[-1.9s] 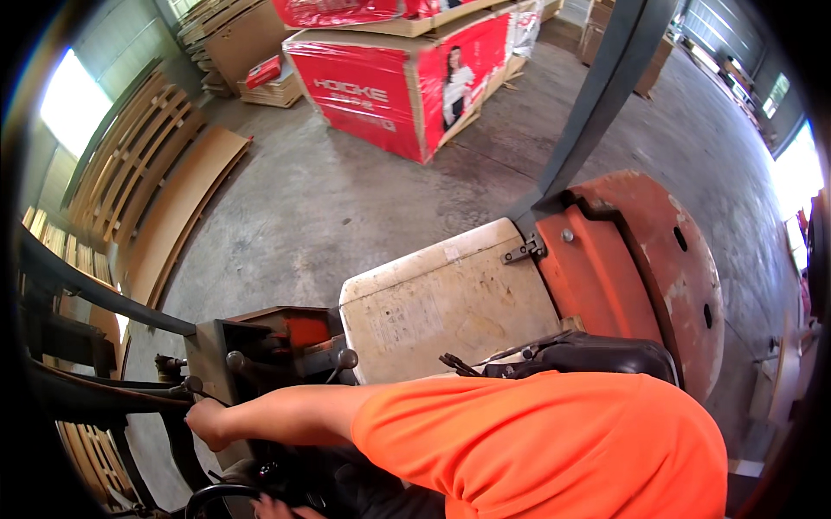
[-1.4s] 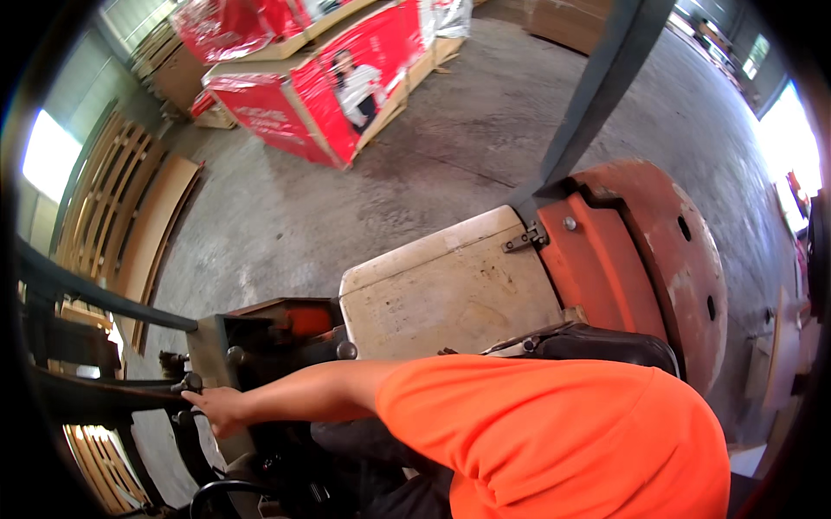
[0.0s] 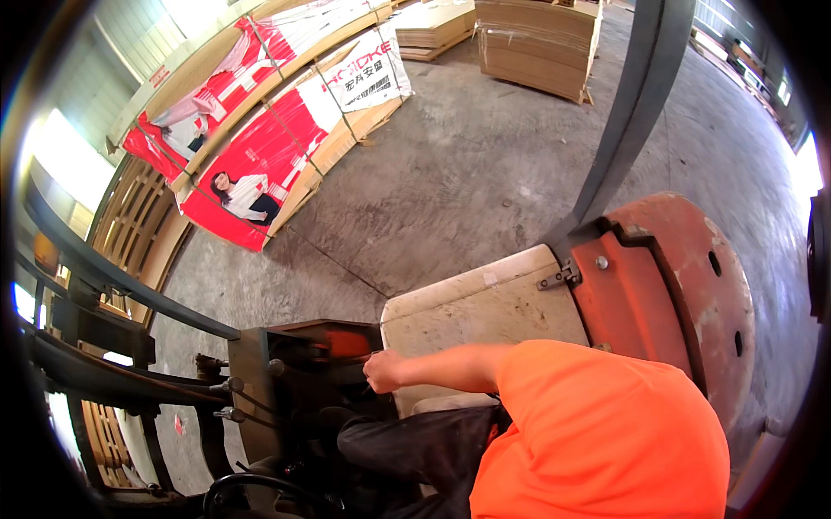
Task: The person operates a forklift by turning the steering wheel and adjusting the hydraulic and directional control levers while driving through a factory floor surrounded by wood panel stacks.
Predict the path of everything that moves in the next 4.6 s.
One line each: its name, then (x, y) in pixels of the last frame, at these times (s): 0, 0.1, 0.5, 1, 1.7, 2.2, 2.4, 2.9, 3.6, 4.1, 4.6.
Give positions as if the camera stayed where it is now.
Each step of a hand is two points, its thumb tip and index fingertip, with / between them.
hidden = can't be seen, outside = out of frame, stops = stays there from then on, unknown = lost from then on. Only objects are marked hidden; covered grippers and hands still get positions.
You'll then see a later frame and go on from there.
black steering wheel: (266, 503) (289, 512) outside outside (764, 378) (748, 375) (746, 368) (795, 287) hidden hidden hidden
long knobbed direction lever: (369, 381) (386, 383) (460, 367) (543, 345) (654, 304) (706, 274) (716, 265) (743, 233) (766, 199) (775, 185) (777, 166)
left hand: outside outside outside outside (753, 355)/(749, 351) unknown
right hand: (372, 382)/(379, 380) (393, 382)/(400, 380) (484, 362)/(486, 360) (581, 330)/(578, 330) (687, 281)/(683, 282) (735, 252)/(729, 253) (742, 245)/(737, 245) (759, 216)/(756, 218) (776, 185)/(774, 187) (781, 173)/(779, 174) (782, 157)/(780, 158)

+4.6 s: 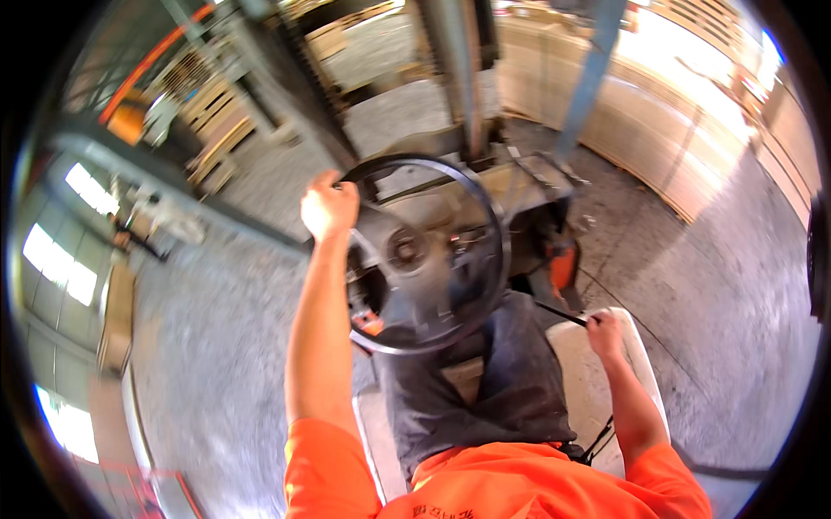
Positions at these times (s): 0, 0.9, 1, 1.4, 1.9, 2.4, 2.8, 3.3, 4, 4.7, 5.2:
black steering wheel: (409, 252) (391, 271) (392, 261) (391, 253) (346, 202) (329, 160) (318, 138) (310, 123) (307, 133) (293, 117) (290, 116)
bent hydraulic lift lever: (535, 179) (535, 179) (535, 179) (535, 179) (535, 179) (535, 179) (535, 179) (535, 179) (450, 105) (405, 61) (411, 48)
bent hydraulic tilt lever: (566, 174) (566, 174) (566, 174) (566, 174) (566, 174) (546, 161) (552, 133) stops
short knobbed gear lever: (588, 262) (588, 262) (588, 262) (588, 262) (588, 262) (588, 262) (588, 262) (588, 262) (588, 262) (586, 233) (581, 201)
long knobbed direction lever: (574, 319) (572, 343) (567, 348) (546, 353) (557, 362) (557, 362) (557, 362) (557, 362) (557, 362) hidden hidden
left hand: (341, 184)/(334, 175) (372, 315)/(371, 306) (360, 306)/(360, 296) (349, 293)/(350, 286) (309, 241)/(310, 232) (300, 202)/(300, 194) (292, 181)/(294, 174) (289, 168)/(291, 160) (287, 186)/(290, 177) (347, 128)/(357, 111) (356, 106)/(364, 89)
right hand: (591, 319)/(591, 319) (578, 343)/(580, 346) (576, 349)/(577, 351) (552, 358)/(554, 359) (502, 232)/(522, 213) (475, 148)/(490, 140) (458, 189)/(477, 180) (438, 221)/(465, 201) (423, 106)/(458, 93) (487, 181)/(499, 183) (447, 82)/(465, 75)

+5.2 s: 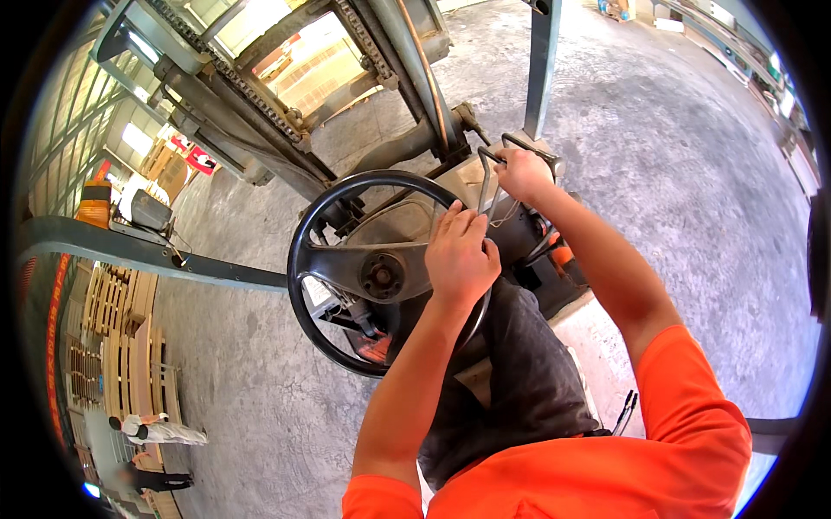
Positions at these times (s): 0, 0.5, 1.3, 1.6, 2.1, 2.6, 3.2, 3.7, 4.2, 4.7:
black steering wheel: (387, 275) (384, 269) (432, 228) (422, 205) (409, 207) (394, 191) (379, 175) (359, 169) (352, 148) (334, 143)
bent hydraulic lift lever: (496, 158) (509, 178) (509, 158) (490, 145) (475, 145) (459, 138) (443, 129) (423, 123) (419, 112) (401, 109)
left hand: (481, 237)/(482, 218) (488, 255)/(489, 240) (418, 143)/(414, 131) (463, 238)/(464, 225) (416, 141)/(412, 129) (445, 229)/(447, 221) (354, 216)/(355, 210) (333, 124)/(331, 119) (364, 102)/(364, 98) (297, 156)/(295, 153)
right hand: (497, 171)/(499, 155) (517, 193)/(518, 179) (514, 172)/(510, 161) (498, 158)/(493, 149) (483, 156)/(478, 149) (466, 144)/(463, 139) (450, 134)/(447, 130) (427, 127)/(426, 123) (421, 115)/(420, 110) (399, 110)/(400, 107)

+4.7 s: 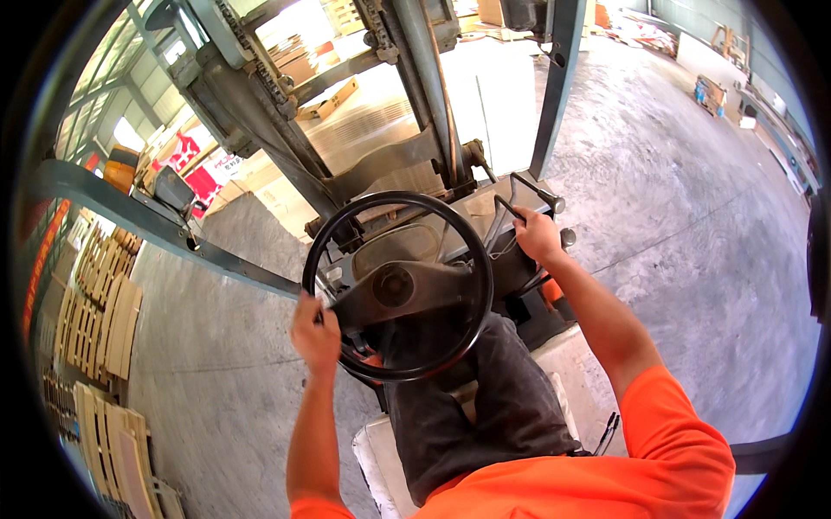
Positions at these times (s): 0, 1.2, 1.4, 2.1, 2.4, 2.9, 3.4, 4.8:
black steering wheel: (396, 285) (374, 244) (363, 242) (366, 244) (358, 209) (339, 182) (324, 179) (352, 232)
bent hydraulic lift lever: (512, 210) (495, 170) (495, 170) (495, 170) (495, 170) (495, 170) (495, 170) (456, 141)
long knobbed direction lever: hidden (542, 305) (530, 298) (548, 299) (548, 293) (531, 275) (531, 275) (542, 286)
left hand: (322, 309)/(318, 300) (305, 256)/(300, 245) (381, 310)/(384, 299) (362, 150)/(363, 137) (414, 282)/(424, 275) (423, 138)/(435, 129) (266, 207)/(268, 198) (293, 276)/(293, 267)
right hand: (516, 220)/(515, 209) (562, 321)/(566, 321) (549, 315)/(553, 313) (565, 313)/(570, 319) (564, 307)/(571, 315) (556, 285)/(562, 291) (561, 283)/(566, 287) (459, 133)/(463, 129)

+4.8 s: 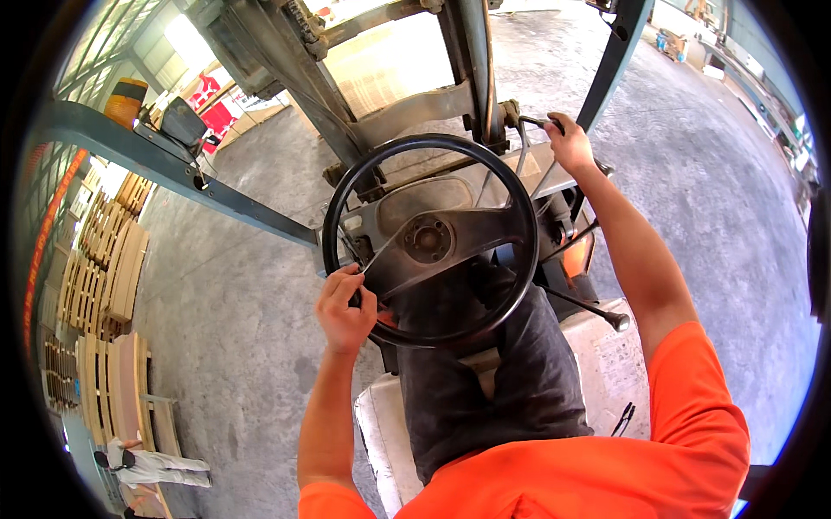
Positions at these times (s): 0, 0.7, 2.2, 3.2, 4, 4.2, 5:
black steering wheel: (428, 240) (431, 240) (432, 234) (412, 237) (411, 236) (399, 238) (372, 240)
left hand: (360, 286)/(360, 277) (361, 275)/(361, 268) (359, 268)/(360, 259) (333, 269)/(334, 262) (322, 271)/(325, 262) (311, 272)/(312, 264) (283, 264)/(279, 261)
right hand: (546, 124)/(549, 117) (545, 120)/(548, 114) (534, 116)/(537, 110) (532, 121)/(533, 112) (537, 112)/(536, 103) (534, 110)/(534, 102) (546, 122)/(547, 110)

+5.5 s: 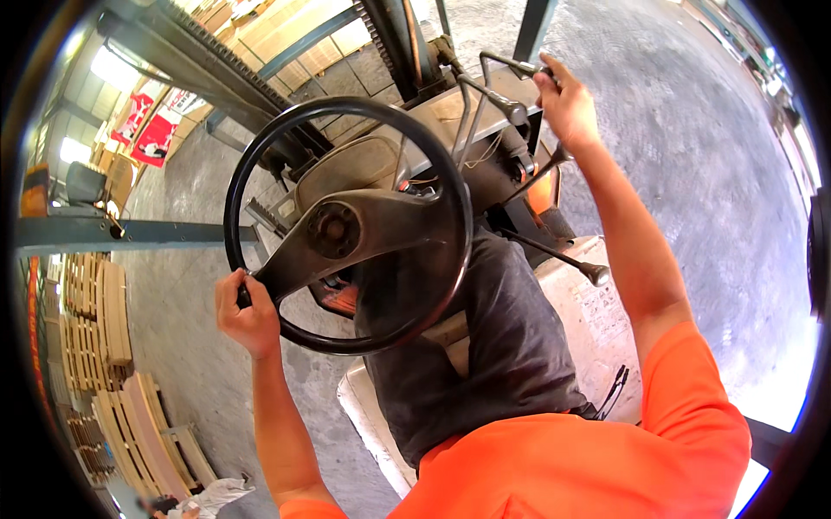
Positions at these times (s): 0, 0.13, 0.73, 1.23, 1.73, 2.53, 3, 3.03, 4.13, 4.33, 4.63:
black steering wheel: (341, 227) (345, 228) (341, 239) (350, 238) (358, 235) (367, 234) (371, 232) stops
bent hydraulic lift lever: (504, 105) (504, 105) (504, 105) (504, 105) (504, 133) (510, 121) (510, 121) (510, 121) (510, 121) (501, 112) (510, 138)
bent hydraulic tilt lever: (530, 70) (513, 44) (477, 53) (476, 160) (476, 160) (499, 62) (517, 76) (526, 86) (547, 111) stops
left hand: (243, 280)/(241, 273) (247, 279)/(244, 271) (262, 269)/(255, 258) (269, 268)/(264, 257) (278, 266)/(273, 256) (283, 261)/(277, 249) (287, 260)/(281, 249) (288, 261)/(281, 250) (275, 269)/(273, 259) stops
right hand: (532, 74)/(540, 58) (519, 40)/(526, 31) (522, 25)/(524, 19) (515, 50)/(505, 34) (529, 147)/(520, 125) (518, 33)/(526, 30) (541, 68)/(550, 57) (547, 78)/(555, 65) (509, 151)/(521, 116) (498, 116)/(500, 105) (514, 146)/(515, 129)

